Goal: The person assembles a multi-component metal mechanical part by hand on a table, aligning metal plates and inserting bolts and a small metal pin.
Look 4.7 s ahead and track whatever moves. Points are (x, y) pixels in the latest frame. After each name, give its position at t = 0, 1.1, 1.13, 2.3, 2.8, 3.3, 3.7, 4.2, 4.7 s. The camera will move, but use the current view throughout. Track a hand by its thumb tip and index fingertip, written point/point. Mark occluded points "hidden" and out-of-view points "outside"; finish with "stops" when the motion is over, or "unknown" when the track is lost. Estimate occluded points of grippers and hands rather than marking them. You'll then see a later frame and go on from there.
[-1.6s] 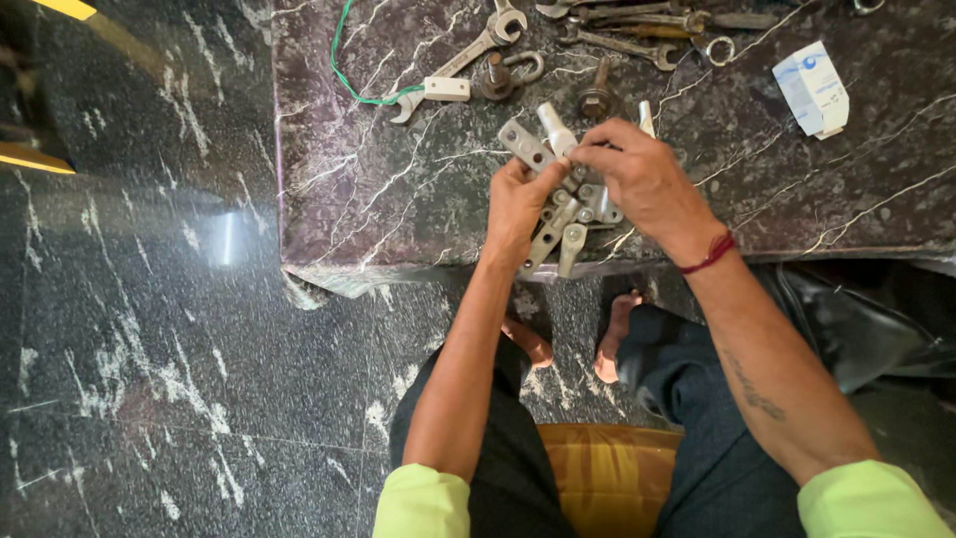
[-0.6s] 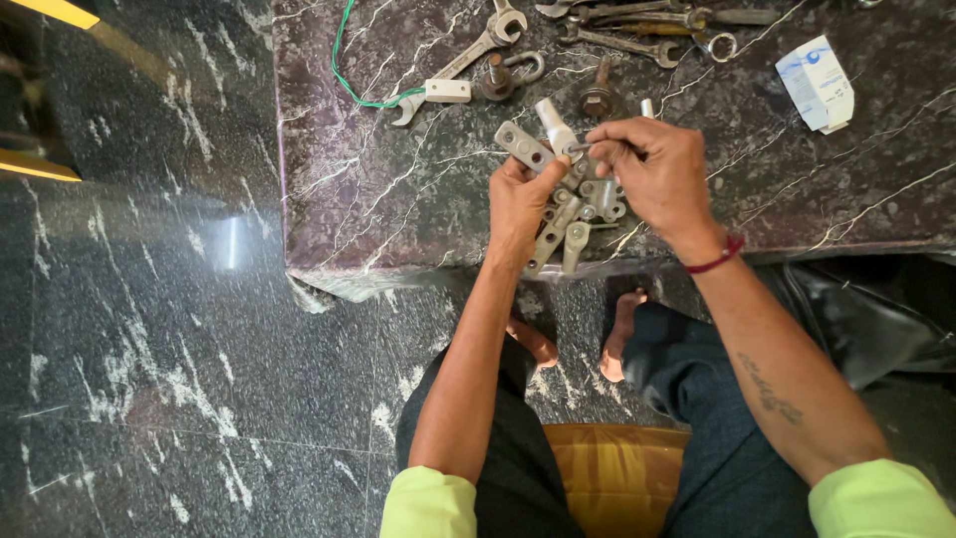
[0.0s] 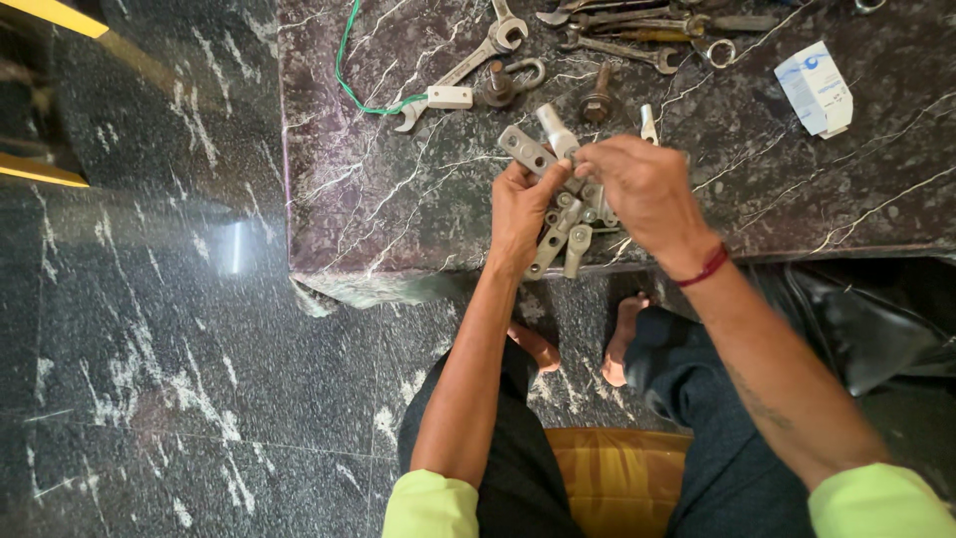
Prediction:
metal clamp assembly with perforated plates: (569, 205) (581, 154) (581, 153) (595, 150) (603, 148) (588, 184) stops
large silver cable lug: (556, 131) (541, 128) (541, 127) (562, 157) (565, 152) (582, 123) (627, 93) (621, 101) (616, 110)
small steel bolt: (574, 157) (569, 136) (569, 134) (591, 139) (600, 148) (606, 143) (649, 117) (619, 145) (606, 152)
left hand: (563, 165)/(563, 156) (563, 151)/(554, 129) (563, 150)/(554, 126) (587, 179)/(581, 142) (589, 173)/(586, 142) (588, 169)/(582, 149) (581, 162)/(584, 141) (579, 160)/(583, 148) (586, 165)/(588, 148)
right hand: (598, 159)/(579, 152) (599, 155)/(582, 140) (599, 156)/(582, 140) (586, 169)/(657, 98) (594, 168)/(615, 132) (604, 142)/(618, 125) (657, 110)/(659, 103) (633, 139)/(623, 118) (620, 146)/(620, 128)

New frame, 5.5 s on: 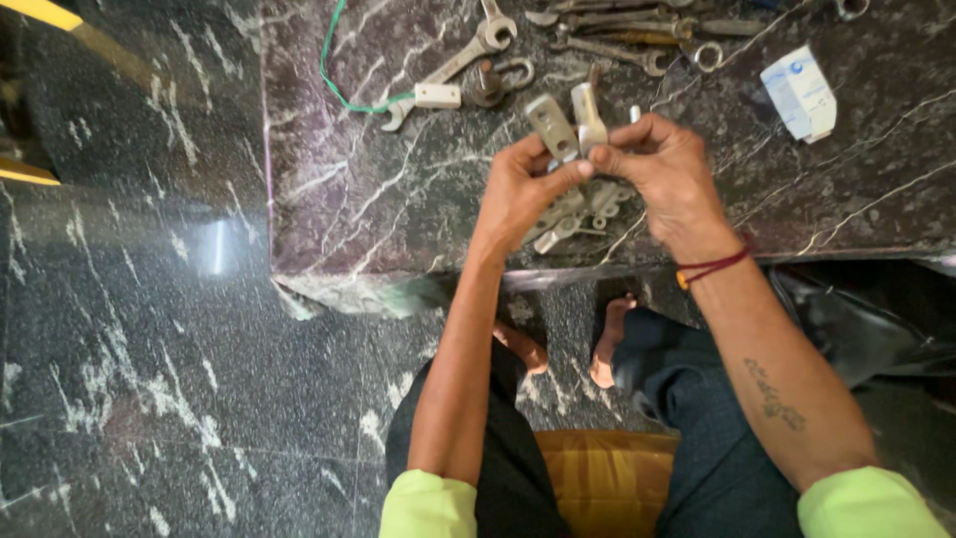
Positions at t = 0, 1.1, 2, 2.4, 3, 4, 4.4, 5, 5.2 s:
metal clamp assembly with perforated plates: (577, 191) (577, 179) (501, 229) (512, 238) (546, 216) (519, 246) (529, 245) (541, 239) (550, 239)
large silver cable lug: (589, 118) (548, 112) (479, 138) (501, 149) (533, 128) (525, 154) (535, 152) (533, 148) (540, 146)
small steel bolt: (596, 152) (561, 139) (496, 174) (518, 185) (550, 166) (530, 195) (537, 194) (539, 186) (545, 187)
small metal washer: hidden hidden (599, 179) (600, 172) (584, 171) (549, 195) (555, 191) stops
left hand: (587, 169)/(582, 145) (561, 152)/(558, 132) (481, 202)/(502, 164) (491, 205)/(524, 169) (520, 177)/(551, 150) (506, 219)/(554, 185) (515, 208)/(570, 171) (518, 205)/(559, 168) (531, 200)/(565, 159)
right hand: (598, 151)/(610, 140) (617, 117)/(614, 111) (603, 180)/(607, 175) (605, 169)/(603, 165) (605, 173)/(592, 163) (567, 206)/(562, 190) (567, 205)/(565, 185) (567, 203)/(568, 189) (574, 198)/(571, 189)

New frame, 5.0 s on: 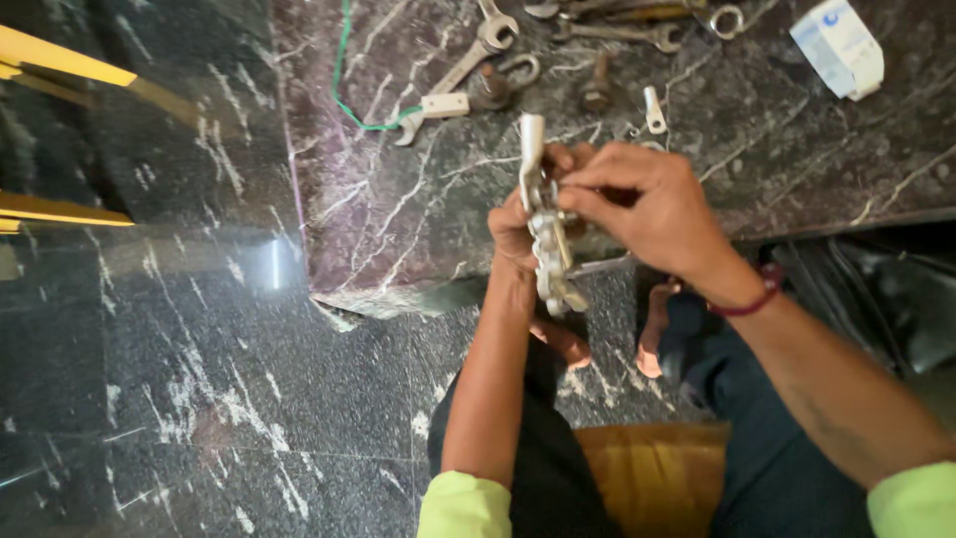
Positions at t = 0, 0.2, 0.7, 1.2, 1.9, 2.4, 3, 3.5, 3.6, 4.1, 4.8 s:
metal clamp assembly with perforated plates: (548, 242) (558, 241) (544, 246) (522, 247) (554, 244) (562, 238) (573, 233) (573, 233) (574, 232) (572, 231) (586, 235)
large silver cable lug: (530, 149) (538, 146) (507, 160) (481, 163) (532, 160) (538, 155) (552, 146) (550, 148) (550, 147) (546, 146) (562, 149)
small steel bolt: (541, 188) (547, 188) (529, 193) (504, 195) (553, 195) (559, 190) (570, 182) (569, 183) (570, 182) (568, 181) (581, 187)
small hex nut: hidden hidden hidden (594, 172) (572, 187) (577, 187) (582, 177) (582, 178) (581, 177) (585, 175) (596, 180)
left hand: (520, 210)/(561, 166) (532, 205)/(569, 155) (508, 212)/(533, 186) (484, 216)/(503, 189) (522, 214)/(547, 192) (526, 206)/(556, 181) (539, 195)/(571, 167) (537, 199)/(570, 173) (539, 198)/(570, 172) (537, 198)/(567, 169) (549, 203)/(578, 170)
right hand: (568, 204)/(568, 190) (576, 197)/(573, 188) (583, 184)/(575, 190) (598, 178)/(595, 170) (586, 186)/(580, 178) (584, 185)/(575, 178) (590, 175)/(585, 164) (593, 178)/(586, 166) (593, 180)/(585, 165) (592, 179)/(588, 165) (603, 165)/(598, 178)

